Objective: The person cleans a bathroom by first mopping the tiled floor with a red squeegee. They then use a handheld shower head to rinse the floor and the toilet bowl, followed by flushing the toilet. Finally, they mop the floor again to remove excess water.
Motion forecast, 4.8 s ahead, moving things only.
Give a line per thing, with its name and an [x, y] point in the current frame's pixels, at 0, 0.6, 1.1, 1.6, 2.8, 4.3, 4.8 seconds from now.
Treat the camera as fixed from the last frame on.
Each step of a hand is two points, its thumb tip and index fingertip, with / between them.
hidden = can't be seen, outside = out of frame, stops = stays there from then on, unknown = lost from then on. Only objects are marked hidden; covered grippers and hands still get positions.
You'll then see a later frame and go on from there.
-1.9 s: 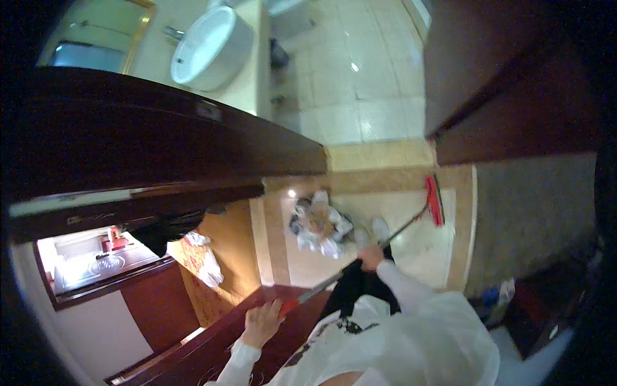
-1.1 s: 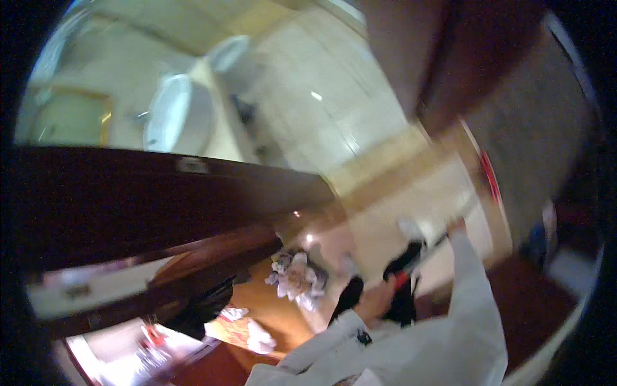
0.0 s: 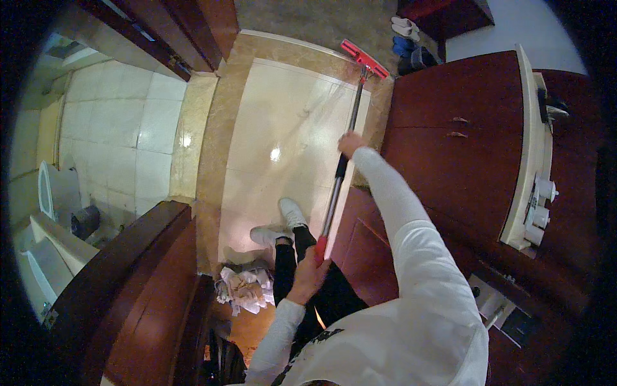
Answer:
red sponge mop with metal handle: [353, 121] [272, 242] [346, 165] [315, 202] [190, 316] [124, 167] [69, 155]
left hand: [326, 262]/[317, 249] outside [307, 293]/[299, 289] [243, 328]/[234, 319] outside [173, 236]/[185, 252] [85, 173]/[89, 184]
right hand: [346, 149]/[346, 149] [249, 312]/[251, 312] [337, 193]/[334, 192] [294, 227]/[295, 226] [218, 327]/[211, 324] [153, 190]/[155, 192] [89, 149]/[89, 151]

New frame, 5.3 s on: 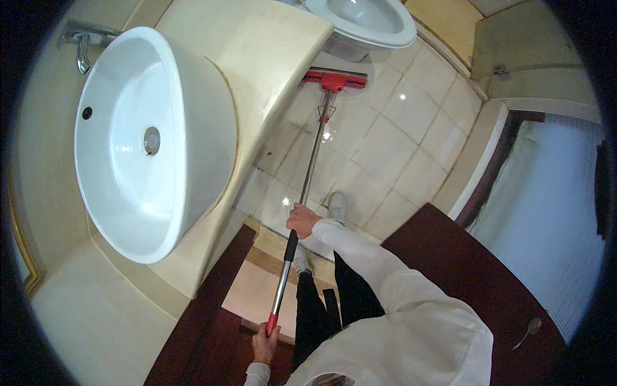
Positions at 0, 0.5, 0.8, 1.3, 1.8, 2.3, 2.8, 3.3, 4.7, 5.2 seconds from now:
red sponge mop with metal handle: [308, 179] [302, 246] [271, 277] [293, 239] [465, 103] hidden hidden [584, 105] hidden hidden
left hand: [278, 330]/[269, 328] [261, 375]/[253, 373] outside [247, 370]/[239, 370] [429, 277]/[426, 251] [579, 115]/[571, 115] outside outside outside outside
right hand: [301, 235]/[299, 233] [287, 304]/[284, 302] [258, 338]/[256, 337] [275, 299]/[274, 297] [411, 144]/[408, 136] [487, 69]/[490, 69] [547, 66]/[546, 70] [550, 112]/[547, 114] unknown

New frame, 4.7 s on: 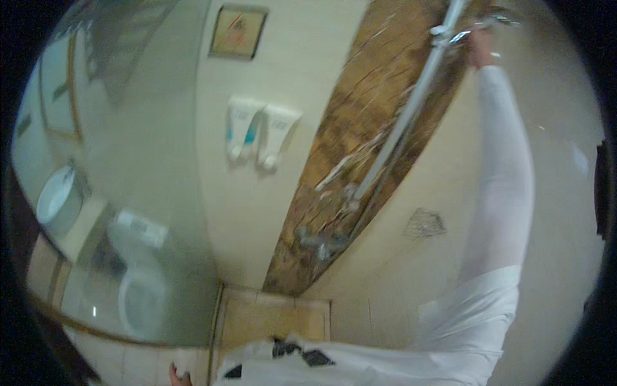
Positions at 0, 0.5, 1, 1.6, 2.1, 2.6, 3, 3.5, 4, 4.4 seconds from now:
chrome handheld shower head: [492, 21] [495, 94] [476, 182] [272, 276] [297, 238] [373, 224] [386, 221] stops
chrome shower faucet lever: [323, 251] [323, 251] [323, 251] [323, 251] [323, 251] [323, 251] [339, 222] [333, 227] stops
left hand: [183, 368]/[168, 358] outside/[220, 381] [243, 303]/[243, 301] [328, 269]/[321, 267] [302, 300]/[299, 300] [335, 265]/[333, 251] [340, 218]/[327, 206] [333, 220]/[318, 208] [334, 218]/[322, 206] [332, 228]/[329, 212]
right hand: [464, 30]/[461, 38] [479, 68]/[476, 74] [470, 171]/[459, 172] [313, 297]/[310, 283] [315, 254]/[320, 251] [363, 249]/[369, 254] [375, 242]/[377, 247] [375, 244]/[379, 250] stops

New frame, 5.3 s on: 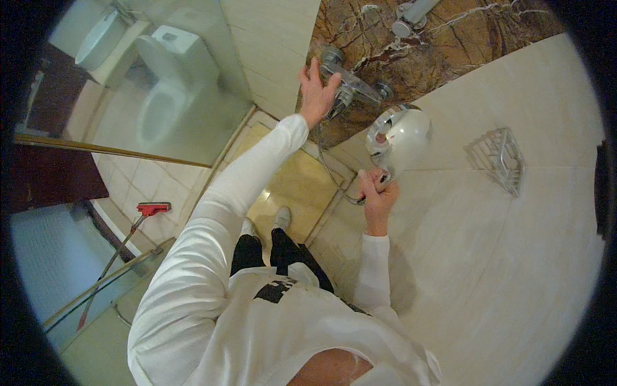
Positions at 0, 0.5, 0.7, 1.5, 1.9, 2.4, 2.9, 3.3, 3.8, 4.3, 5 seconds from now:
chrome handheld shower head: [396, 142] [405, 152] [408, 149] [148, 191] [127, 193] [126, 153] [117, 158] [120, 149] [136, 137] [142, 126] [110, 107]
chrome shower faucet lever: [339, 102] [342, 99] [335, 100] [341, 115] [341, 115] [341, 115] [341, 115] [341, 115] hidden hidden hidden
left hand: [338, 81]/[312, 61] [350, 97]/[337, 98] [346, 104]/[334, 93] [141, 223]/[144, 216] [130, 244]/[134, 240] [130, 238]/[135, 234] [132, 229]/[136, 224] [136, 217]/[142, 214] [152, 165]/[158, 167] [154, 140]/[146, 151] [154, 140]/[144, 150]
right hand: [361, 174]/[370, 193] [372, 180]/[378, 190] [371, 183]/[376, 194] [164, 213]/[173, 207] [142, 210]/[147, 205] [134, 179]/[140, 173] [125, 182]/[135, 178] [124, 176]/[130, 174] [135, 166]/[137, 169] [138, 156]/[139, 155] [123, 128]/[125, 127]

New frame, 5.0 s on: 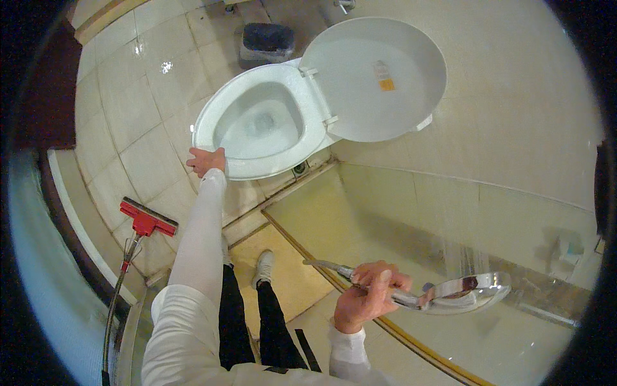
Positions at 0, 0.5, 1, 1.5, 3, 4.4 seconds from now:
chrome handheld shower head: [458, 293] [496, 254] [462, 241] [456, 247] [395, 225] [302, 246]
white toilet seat: [260, 121] [287, 112] [379, 87] [375, 81] [380, 83] [380, 83]
white toilet lid with orange sticker: [374, 79] [374, 79] [381, 81] [354, 74] [382, 79] [382, 79]
left hand: [220, 152]/[190, 152] [229, 138]/[223, 130] [436, 85]/[430, 53] [389, 127]/[388, 122] [421, 95]/[430, 67] [155, 258]/[154, 242]
right hand: [374, 270]/[385, 277] [433, 241]/[429, 254] [409, 251]/[410, 263] [417, 250]/[409, 269] [366, 254]/[366, 272] [264, 285]/[268, 265]

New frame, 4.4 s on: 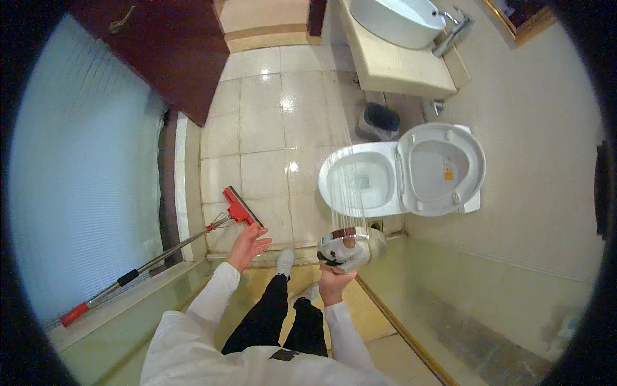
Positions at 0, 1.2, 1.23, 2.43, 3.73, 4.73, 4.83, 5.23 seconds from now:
red sponge mop with metal handle: [169, 252] [169, 252] [169, 252] [219, 273] [297, 341] [295, 342] [296, 343] [295, 349]
chrome handheld shower head: [351, 249] [274, 185] [276, 183] [315, 142] [154, 244] [203, 225] [206, 229] [219, 222]
left hand: [256, 229]/[258, 223] [199, 247]/[198, 239] [195, 243]/[193, 236] [218, 267]/[215, 269] outside [313, 384]/outside [312, 384]/outside [306, 385]/outside
right hand: [320, 261]/[328, 252] [267, 235]/[270, 237] [267, 234]/[270, 236] [301, 186]/[308, 191] [164, 256]/[172, 254] [210, 236]/[217, 233] [218, 241]/[224, 238] [229, 234]/[235, 231]

